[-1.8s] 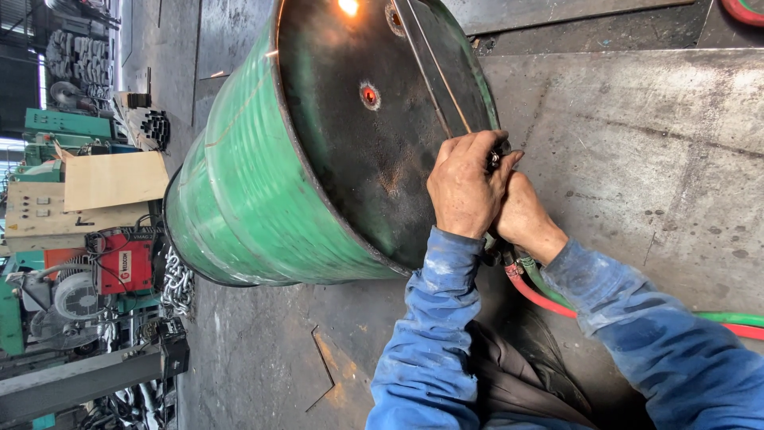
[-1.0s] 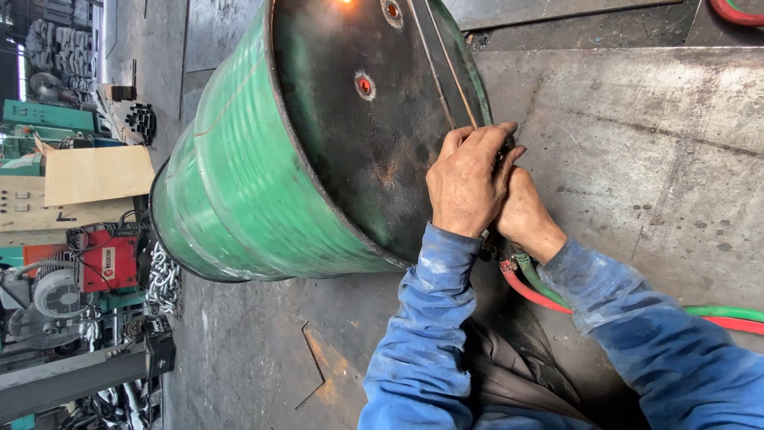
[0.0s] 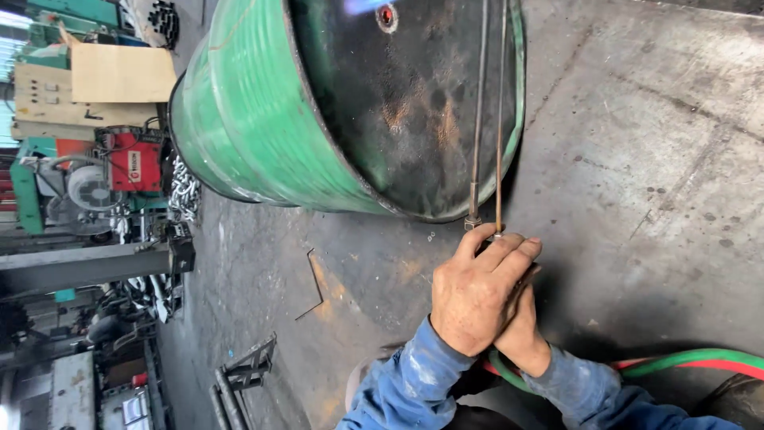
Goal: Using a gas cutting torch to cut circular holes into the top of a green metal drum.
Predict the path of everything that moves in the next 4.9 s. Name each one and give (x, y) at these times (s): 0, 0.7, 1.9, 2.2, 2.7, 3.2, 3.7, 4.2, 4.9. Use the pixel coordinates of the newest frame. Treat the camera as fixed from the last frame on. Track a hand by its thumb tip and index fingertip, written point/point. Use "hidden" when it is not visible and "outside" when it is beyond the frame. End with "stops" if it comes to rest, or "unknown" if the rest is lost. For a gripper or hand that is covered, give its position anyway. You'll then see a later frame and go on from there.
gas cutting torch with hoses: (488, 171) (446, 167) (440, 169) stops
left hand: (532, 274)/(539, 243) (522, 267)/(512, 236) (514, 268)/(503, 237) (511, 266)/(500, 238) (510, 267)/(499, 237) (512, 269)/(498, 238) stops
right hand: (486, 289)/(498, 262) (471, 279)/(472, 270) (468, 283)/(471, 273) stops

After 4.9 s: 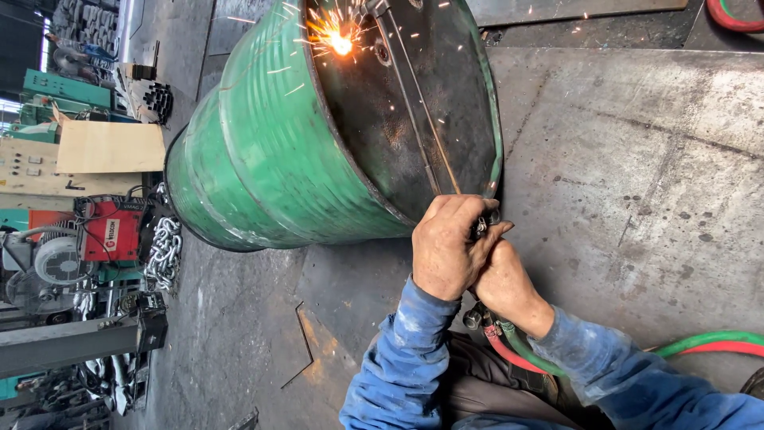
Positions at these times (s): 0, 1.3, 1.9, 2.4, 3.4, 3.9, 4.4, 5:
gas cutting torch with hoses: (437, 152) (507, 184) (473, 223) (450, 223) (440, 221) stops
left hand: (507, 226)/(490, 202) (550, 271)/(548, 250) (526, 294)/(518, 279) (508, 286)/(500, 270) (501, 285)/(492, 270) (504, 284)/(491, 269) stops
right hand: (461, 261)/(463, 251) (491, 299)/(500, 283) (476, 329)/(482, 311) (466, 326)/(471, 313) (460, 322)/(463, 310) (458, 320)/(462, 305) (458, 322)/(462, 307) (459, 322)/(463, 314)

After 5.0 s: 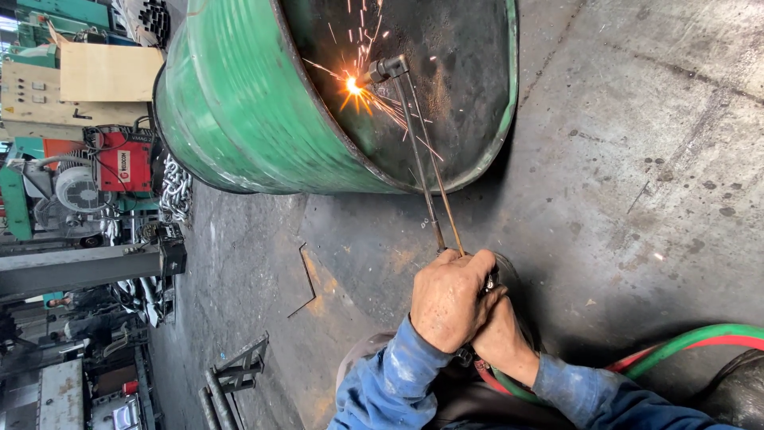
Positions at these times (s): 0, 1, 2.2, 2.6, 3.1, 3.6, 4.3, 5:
gas cutting torch with hoses: (438, 210) (437, 208) (439, 212) (440, 211) (439, 209) (442, 212) (518, 175) (502, 162)
left hand: (502, 291)/(483, 275) (502, 290)/(480, 274) (502, 294)/(482, 275) (503, 294)/(483, 275) (503, 291)/(483, 273) (503, 292)/(487, 278) (542, 258)/(549, 250) (532, 230)/(538, 212)
right hand: (454, 314)/(459, 306) (455, 311)/(461, 299) (455, 314)/(458, 303) (455, 314)/(459, 301) (454, 313)/(458, 296) (456, 314)/(461, 300) (489, 278)/(498, 257) (488, 251)/(490, 245)

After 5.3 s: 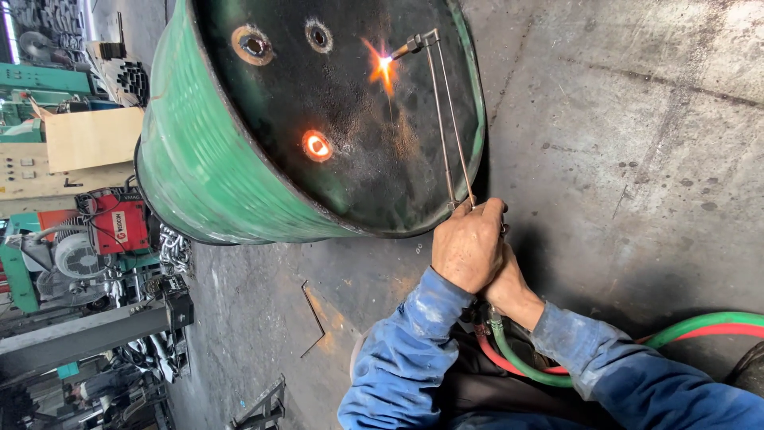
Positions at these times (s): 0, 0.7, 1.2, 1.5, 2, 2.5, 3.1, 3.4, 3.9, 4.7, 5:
right hand: (464, 255)/(466, 243) (463, 250)/(464, 238) (467, 246)/(465, 241) (463, 252)/(466, 248) (466, 249)/(466, 245) (464, 256)/(467, 256) (462, 255)/(465, 255) (463, 250)/(463, 252) (463, 255)/(466, 258) stops

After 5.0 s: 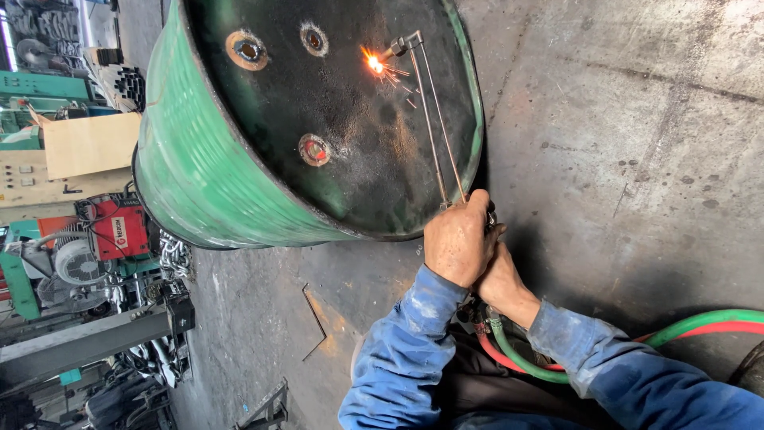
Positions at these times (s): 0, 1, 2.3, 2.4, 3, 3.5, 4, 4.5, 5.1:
gas cutting torch with hoses: (449, 171) (448, 119) (441, 126) stops
left hand: (504, 229)/(479, 213) (500, 167)/(494, 142) (497, 173)/(486, 154) (496, 174)/(485, 155) stops
right hand: (462, 256)/(466, 259) (461, 196)/(460, 196) (457, 203)/(458, 201) (455, 202)/(456, 202) (453, 204)/(456, 201) stops

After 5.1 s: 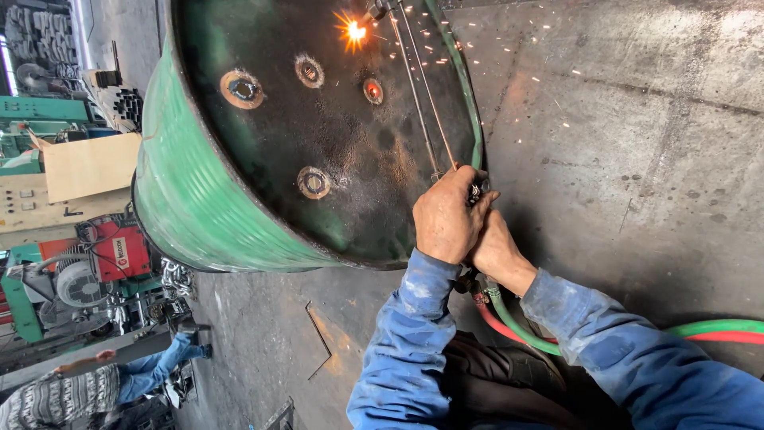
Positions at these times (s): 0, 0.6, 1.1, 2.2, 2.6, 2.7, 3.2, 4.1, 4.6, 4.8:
gas cutting torch with hoses: (437, 141) (437, 142) (438, 142) (470, 138) (443, 141) stops
left hand: (496, 196)/(478, 178) (496, 197)/(477, 178) (497, 196)/(480, 177) (518, 194)/(514, 174) (504, 193)/(494, 171) stops
right hand: (451, 225)/(456, 219) (455, 229)/(460, 227) (455, 225)/(459, 225) (475, 218)/(474, 219) (460, 228)/(466, 221) (459, 225)/(464, 219) (463, 220)/(468, 222) (463, 224)/(468, 222) (463, 221)/(467, 217) (461, 221)/(463, 214)

